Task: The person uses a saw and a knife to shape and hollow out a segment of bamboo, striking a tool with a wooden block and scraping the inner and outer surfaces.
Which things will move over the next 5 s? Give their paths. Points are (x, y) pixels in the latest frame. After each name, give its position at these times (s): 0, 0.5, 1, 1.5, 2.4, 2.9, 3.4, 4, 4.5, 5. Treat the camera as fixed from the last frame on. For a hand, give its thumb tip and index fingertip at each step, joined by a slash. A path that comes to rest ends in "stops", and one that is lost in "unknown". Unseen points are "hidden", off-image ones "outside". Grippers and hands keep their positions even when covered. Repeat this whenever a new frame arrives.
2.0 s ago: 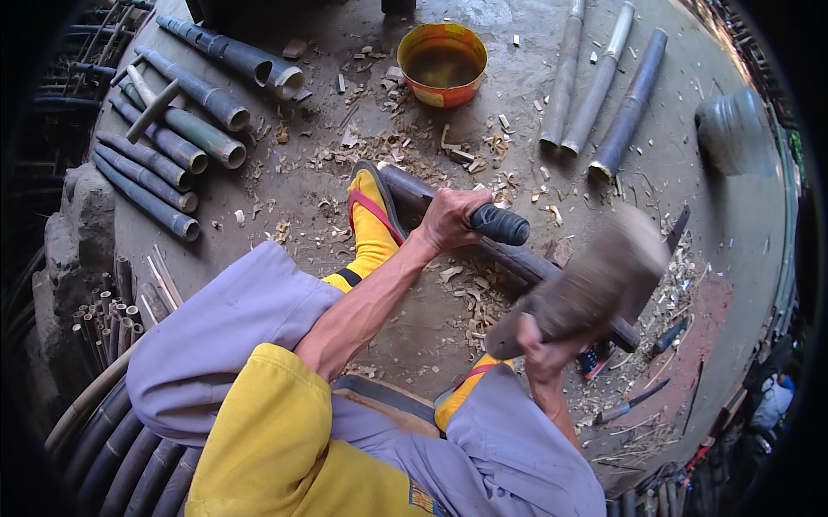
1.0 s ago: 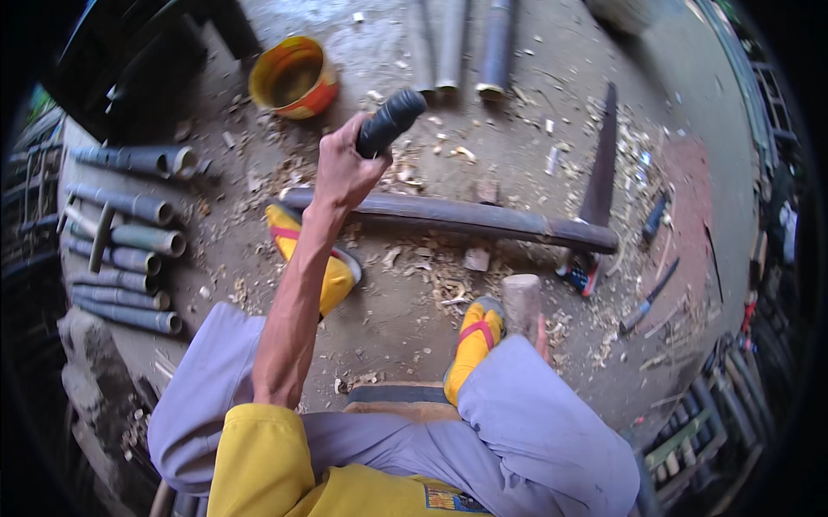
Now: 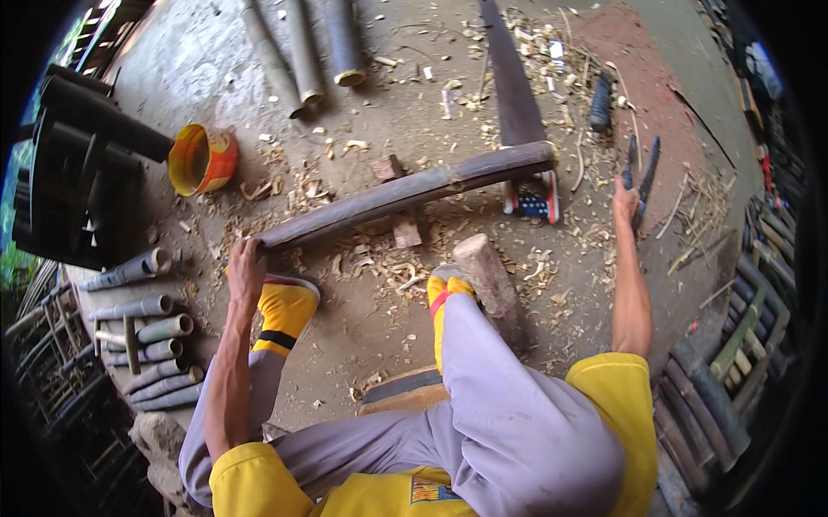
dark split bamboo segment: (408, 193) (400, 196) (396, 198) (398, 191) (398, 191) (402, 190) (375, 143) (109, 255) (123, 393) (202, 491)
long machete knife: (646, 184) (646, 184) (646, 184) (646, 184) (646, 184) (640, 180) (709, 150) (528, 14) (303, 261) (224, 364)
long thin bamboo strip: (408, 194) (392, 195) (281, 168) (375, 254) (716, 252) hidden hidden hidden hidden hidden
left hand: (261, 261)/(257, 241) (265, 258)/(259, 249) (180, 285)/(177, 289) (232, 295)/(219, 293) (229, 269)/(238, 239) (357, 229)/(356, 185) (395, 156)/(381, 114) (123, 263)/(80, 268) (124, 402)/(104, 384) (215, 491)/(164, 471)
right hand: (613, 175)/(624, 191) (551, 121)/(537, 128) (549, 124)/(529, 138) (531, 239)/(517, 202) (707, 281)/(723, 283) (614, 204)/(638, 195) (674, 176)/(675, 176) (461, 208)/(487, 161) (355, 301)/(359, 271) (296, 387)/(295, 363)

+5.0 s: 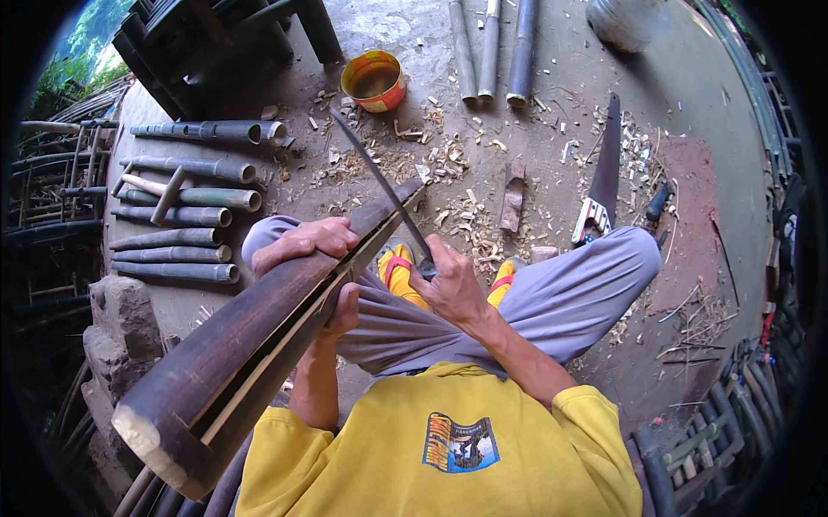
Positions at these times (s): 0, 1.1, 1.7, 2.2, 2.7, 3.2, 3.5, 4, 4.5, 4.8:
dark split bamboo segment: (298, 297) (302, 294) (308, 266) (313, 227) (312, 215) (309, 219) (306, 211) (371, 114) (284, 180) (283, 257)
long machete knife: (395, 207) (365, 202) (374, 193) (394, 188) (410, 192) (414, 191) (422, 193) (546, 138) (451, 159) (381, 213)
left hand: (357, 285)/(296, 242) (339, 310)/(279, 269) (317, 314)/(262, 273) (276, 289)/(231, 257) (239, 296)/(209, 251) (224, 286)/(198, 254) (226, 266)/(205, 227) (371, 60)/(355, 41) (340, 192)/(337, 162) (363, 258)/(339, 222)
right hand: (412, 269)/(426, 248) (398, 269)/(407, 247) (405, 252)/(414, 231) (413, 235)/(420, 218) (417, 225)/(424, 210) (421, 220)/(429, 206) (426, 218)/(433, 205) (524, 161)/(535, 162) (451, 220)/(468, 207) (417, 290)/(430, 266)

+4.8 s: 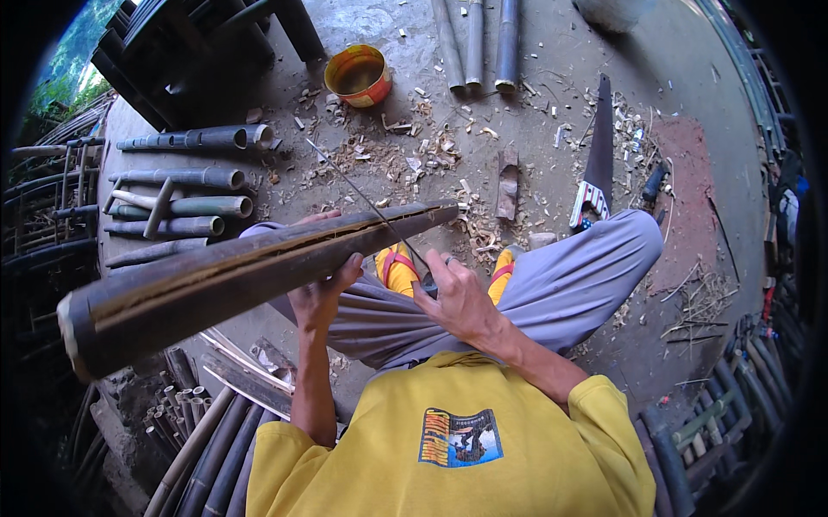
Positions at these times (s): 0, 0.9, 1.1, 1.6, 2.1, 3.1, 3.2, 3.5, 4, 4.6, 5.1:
dark split bamboo segment: (278, 262) (313, 322) (317, 328) (317, 309) (312, 299) (314, 279) (314, 278) (317, 271) (314, 265) (300, 108) (235, 43)
long machete knife: (375, 211) (365, 219) (370, 224) (400, 213) (405, 196) (432, 202) (431, 198) (437, 197) (438, 182) (709, 213) (660, 264)
left hand: (360, 258)/(333, 222) (383, 291)/(350, 255) (384, 292)/(352, 257) (368, 292)/(324, 254) (356, 289)/(315, 256) (345, 292)/(304, 254) (343, 292)/(303, 255) (334, 287)/(311, 255) (337, 278)/(316, 246) (356, 128)/(341, 107) (248, 118)/(244, 87)
right hand: (417, 286)/(429, 261) (417, 291)/(423, 269) (420, 284)/(427, 262) (428, 262)/(432, 237) (434, 245)/(440, 224) (448, 230)/(454, 216) (448, 229)/(454, 215) (449, 228)/(455, 214) (451, 220)/(456, 207) (682, 228)/(698, 225) (643, 274)/(656, 276)

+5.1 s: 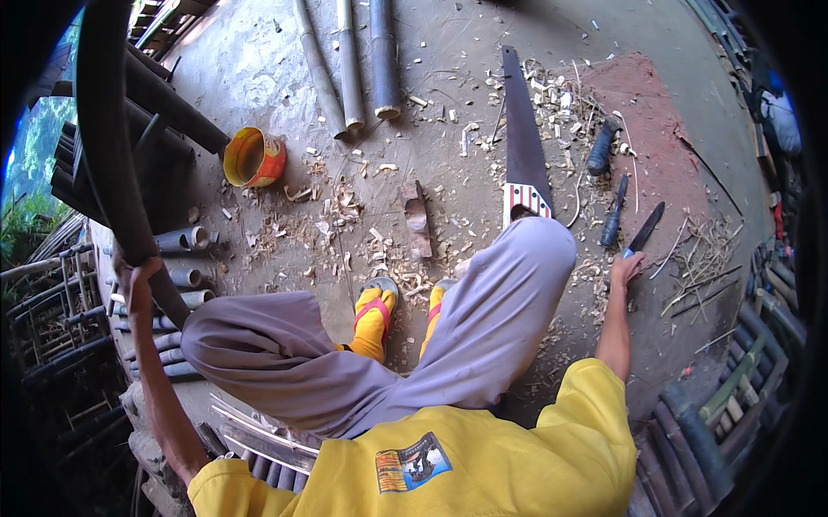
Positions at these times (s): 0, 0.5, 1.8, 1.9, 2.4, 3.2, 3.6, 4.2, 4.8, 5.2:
dark split bamboo segment: (119, 207) (239, 207) (278, 238) (278, 238) (278, 238) (419, 177) (425, 174) (430, 151) (443, 139) (448, 132)
short broad knife with thick wrapped handle: (602, 147) (602, 147) (602, 147) (602, 147) (602, 147) (602, 147) (606, 140) (572, 156) (403, 252) (404, 247)
notched wooden support block: (417, 220) (417, 220) (417, 220) (417, 220) (417, 220) (409, 188) (416, 182) stops
thin bamboo sliver: hidden (334, 248) (318, 233) (328, 235) (650, 226) hidden hidden hidden hidden hidden
left hand: (152, 261)/(143, 234) (258, 257)/(247, 230) (335, 255)/(334, 255) (351, 231)/(350, 233) (347, 237)/(327, 216) (393, 239)/(387, 224) (383, 286)/(368, 250) (397, 249)/(380, 227) (410, 233)/(389, 215) (409, 234)/(391, 216)
right hand: (624, 253)/(640, 251) (421, 213)/(406, 194) (703, 244)/(719, 209) (598, 231)/(611, 194) (610, 207)/(625, 206) (445, 217)/(444, 193) (586, 147)/(602, 133) (562, 159)/(571, 151) (398, 270)/(409, 249) (395, 266)/(406, 248)

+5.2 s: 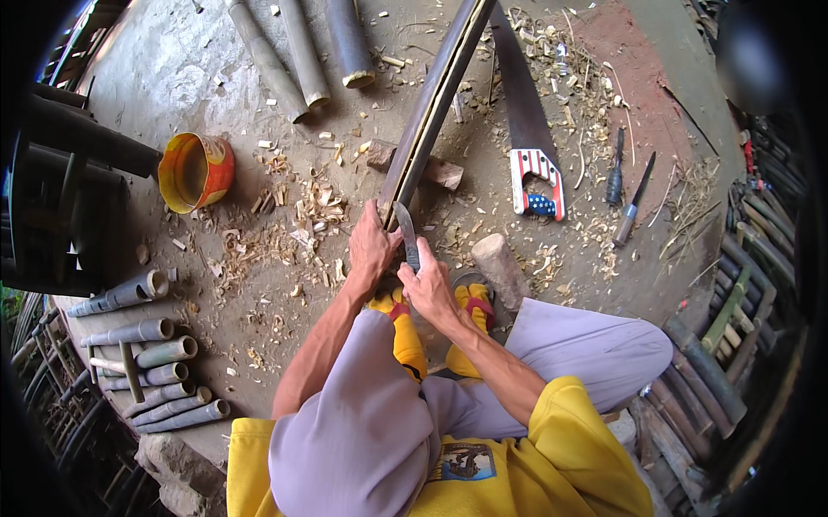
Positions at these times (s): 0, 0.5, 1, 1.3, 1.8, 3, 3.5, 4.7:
dark split bamboo segment: (437, 97) (442, 95) (417, 113) (422, 110) (435, 112) (428, 118) (424, 113) (362, 123)
short broad knife with thick wrapped handle: (410, 246) (420, 220) (412, 220) (406, 237) (428, 217) (465, 104) (463, 129) (372, 252)
left hand: (403, 223)/(376, 206) (397, 224)/(376, 211) (385, 252)/(356, 231) (389, 226)/(367, 209) (392, 227)/(371, 214) (395, 232)/(368, 217) (395, 229)/(370, 212) (361, 231)/(346, 222)
right hand: (402, 268)/(408, 244) (399, 228)/(409, 209) (392, 225)/(407, 202) (387, 247)/(400, 225) (398, 229)/(407, 215) (442, 101)/(452, 88) (442, 133)/(450, 125) (361, 235)/(359, 228)

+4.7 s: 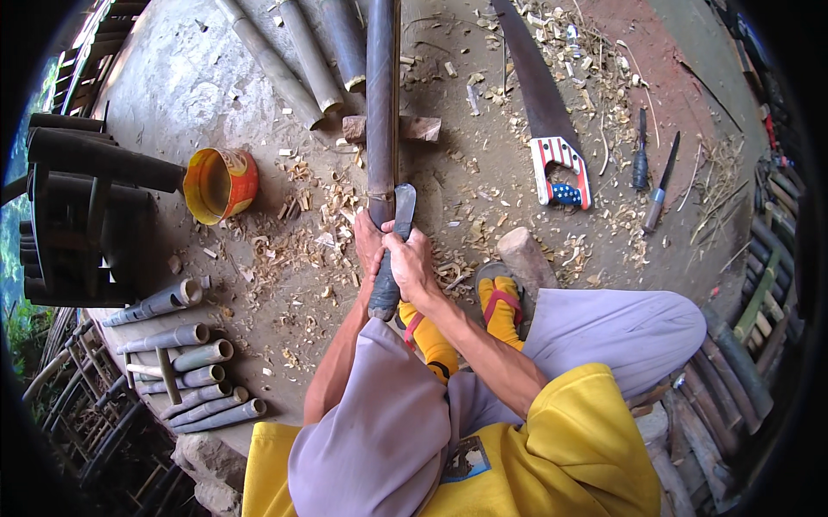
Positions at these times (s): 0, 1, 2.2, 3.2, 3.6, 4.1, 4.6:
dark split bamboo segment: (383, 123) (391, 102) (384, 107) (379, 141) (384, 134) (378, 129) (378, 106)
short broad knife with thick wrapped handle: (393, 252) (401, 206) (399, 213) (396, 232) (400, 200) (398, 171) (396, 138)
left hand: (390, 228)/(375, 220) (391, 223)/(381, 221) (395, 224)/(377, 218) (387, 214)/(373, 211) (382, 206)/(374, 208) (393, 213)/(374, 209) (397, 226)/(369, 214)
right hand: (387, 234)/(385, 227) (386, 197)/(386, 188) (387, 194)/(389, 187) (388, 214)/(389, 206) (391, 187)/(390, 180) (389, 151)/(389, 146) (388, 118)/(390, 117)

